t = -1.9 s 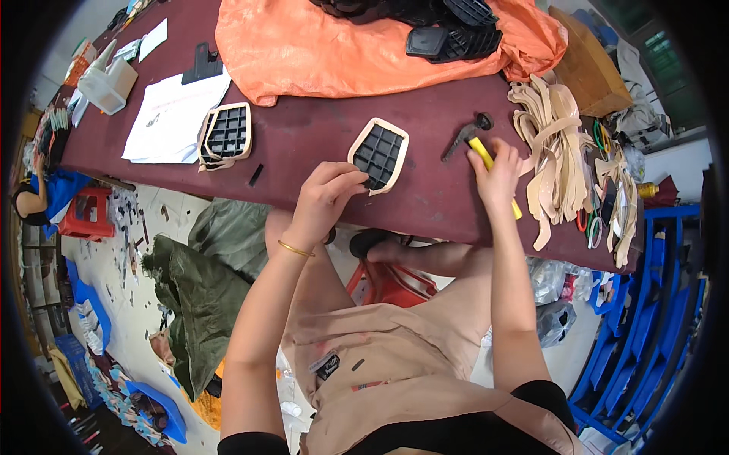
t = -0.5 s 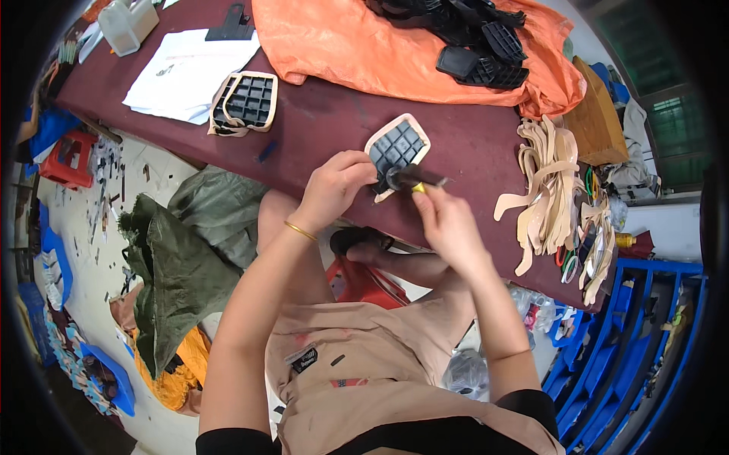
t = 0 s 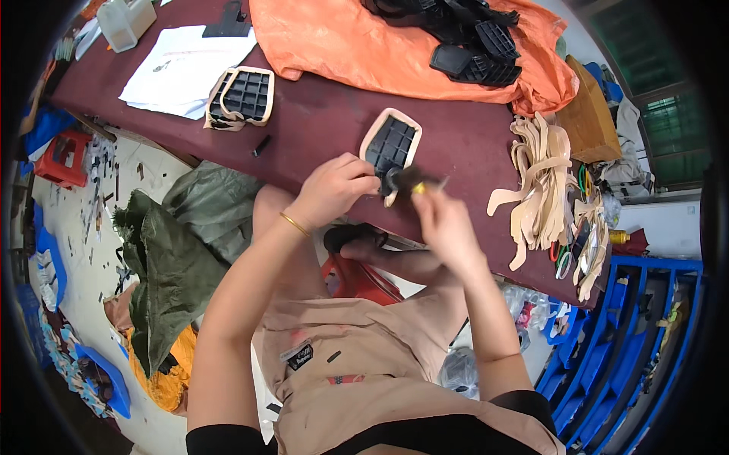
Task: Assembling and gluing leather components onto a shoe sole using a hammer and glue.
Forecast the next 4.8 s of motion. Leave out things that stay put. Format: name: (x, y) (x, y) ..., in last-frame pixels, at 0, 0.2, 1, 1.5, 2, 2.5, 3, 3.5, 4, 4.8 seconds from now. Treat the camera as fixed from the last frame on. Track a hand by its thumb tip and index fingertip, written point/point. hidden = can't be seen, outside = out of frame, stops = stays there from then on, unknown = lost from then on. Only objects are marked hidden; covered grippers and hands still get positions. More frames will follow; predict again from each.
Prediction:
yellow-handled hammer: (417, 185) (392, 210) (414, 193) (411, 98) (458, 145) (454, 143) stops
black sole with beige trim: (391, 148) (383, 158) (380, 152) (381, 144) (380, 141) (244, 87) (219, 90) (226, 85) (228, 77) (227, 66)
stack of beige-trimmed soles: (241, 98) (241, 98) (241, 98) (241, 98) (241, 98) (241, 98) (241, 98) (227, 108) (234, 94) (231, 93)
left hand: (371, 191)/(372, 187) (365, 179)/(361, 174) (370, 155)/(360, 141) (373, 148)/(359, 114) (378, 185)/(384, 167) (234, 118)/(237, 100) (190, 111)/(198, 76) (216, 126)/(215, 116) (234, 116)/(229, 111) (189, 171)/(187, 158)
right hand: (422, 194)/(425, 177) (400, 223)/(403, 189) (415, 204)/(415, 195) (413, 103)/(416, 92) (441, 135)/(452, 112) (447, 136)/(456, 119) outside (241, 151)/(236, 105) (248, 115)/(242, 76) (409, 172)/(412, 156)

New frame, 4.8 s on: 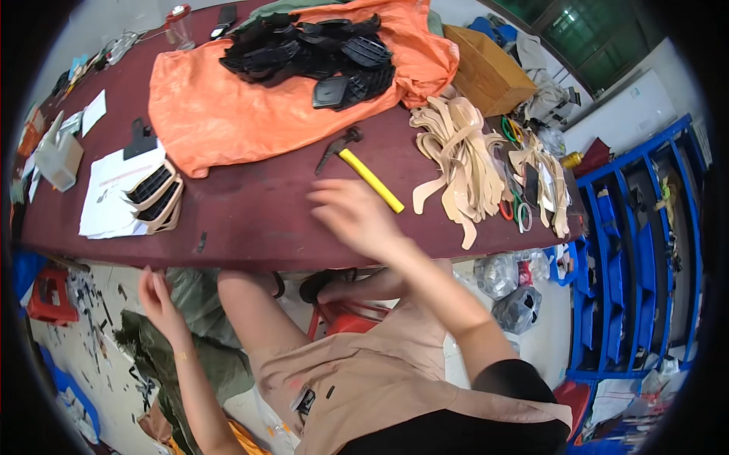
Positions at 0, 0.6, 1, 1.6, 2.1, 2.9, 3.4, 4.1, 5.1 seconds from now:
beige leather strip: hidden (381, 203) (342, 229) (329, 203) (479, 212) (410, 240) (382, 245) (375, 241) (384, 218)
black gridded sole: (330, 92) (330, 92) (330, 92) (330, 92) (327, 88) (288, 221) (294, 214) (314, 218) (316, 227)
left hand: (156, 280)/(151, 270) (363, 208)/(372, 216) (335, 222)/(344, 227) (325, 224)/(315, 195) (333, 98)/(304, 96) (267, 245)/(281, 226) (286, 231)/(278, 214) (303, 227)/(312, 214) (318, 251)/(304, 216)
right hand: (321, 214)/(318, 199) (386, 210)/(388, 219) (370, 219)/(372, 208) (339, 227)/(327, 234) (496, 199)/(486, 189) (421, 208)/(390, 215) (398, 196)/(365, 193) (389, 196)/(355, 193) (381, 229)/(350, 231)

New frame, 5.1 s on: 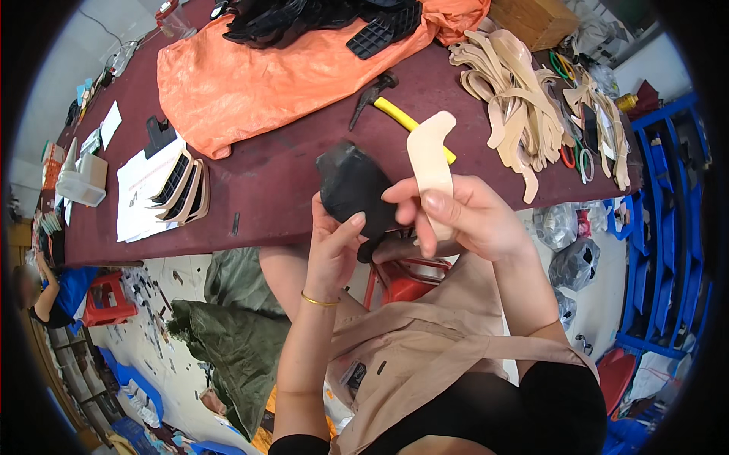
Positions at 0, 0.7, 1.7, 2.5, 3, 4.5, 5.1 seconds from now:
beige leather strip: (432, 176) (390, 217) (342, 257) (319, 292) (398, 253) (367, 297) (368, 313)
black gridded sole: (357, 191) (351, 218) (320, 236) (233, 277) (321, 283) (352, 323) (351, 321)
left hand: (361, 217)/(342, 180) (301, 215)/(344, 190) (292, 229)/(315, 212) (207, 279)/(220, 259) (290, 262)/(336, 239) (345, 313)/(342, 306) (354, 316)/(349, 313)
right hand: (429, 192)/(392, 196) (390, 212)/(383, 216) (348, 287)/(333, 253) (401, 237)/(393, 239) (407, 247)/(396, 238) (366, 283)/(360, 289) (363, 302)/(361, 305)

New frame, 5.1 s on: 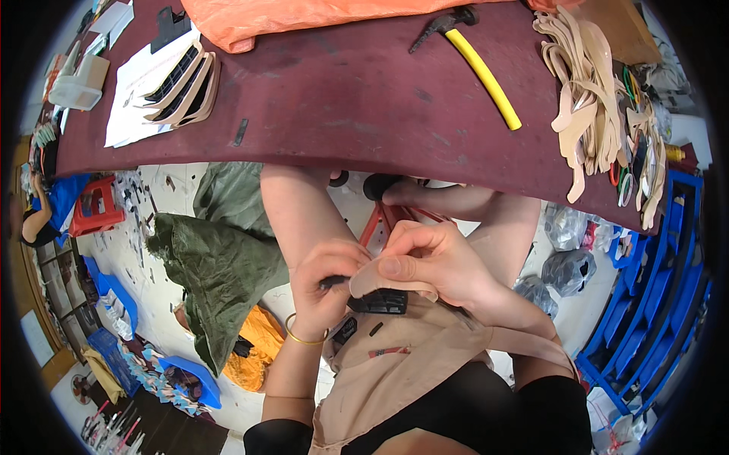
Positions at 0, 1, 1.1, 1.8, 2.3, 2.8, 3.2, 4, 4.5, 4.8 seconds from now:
beige leather strip: (384, 278) (413, 292) (415, 293) (401, 278) (386, 270) (379, 263) (379, 256) (384, 243) (374, 231) (354, 222)
black gridded sole: (374, 298) (385, 318) (388, 317) (392, 319) (377, 313) (372, 302) (368, 290) (382, 299) (354, 262) (334, 249)
left hand: (366, 277)/(361, 272) (394, 310)/(397, 287) (395, 306)/(398, 281) (401, 285)/(396, 268) (367, 270)/(364, 267) (352, 256)/(350, 254) (345, 246)/(337, 244) (372, 248)/(378, 249) (327, 216)/(325, 215) (280, 205)/(291, 203)
right hand: (383, 266)/(377, 267) (417, 315)/(415, 295) (418, 312)/(416, 293) (406, 282)/(403, 275) (405, 268)/(403, 267) (402, 259)/(398, 263) (399, 260)/(394, 260) (388, 260)/(409, 255) (388, 231)/(369, 236) (384, 224)/(384, 208)

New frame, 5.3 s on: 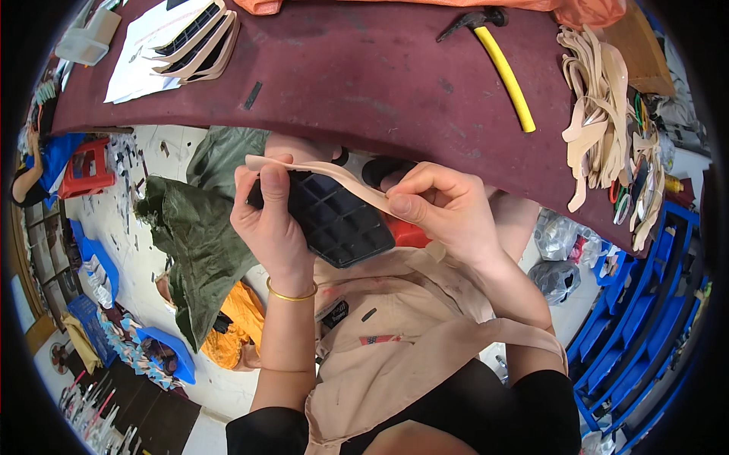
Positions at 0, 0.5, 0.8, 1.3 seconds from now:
black gridded sole: (337, 220) (339, 217) (348, 228) (330, 203)
left hand: (271, 164)/(287, 171) (285, 163)/(287, 171) (293, 176)/(303, 184) (241, 188)/(250, 162)
right hand: (396, 200)/(392, 198) (395, 212)/(390, 217) (388, 226)/(397, 232) (389, 225)/(395, 196)

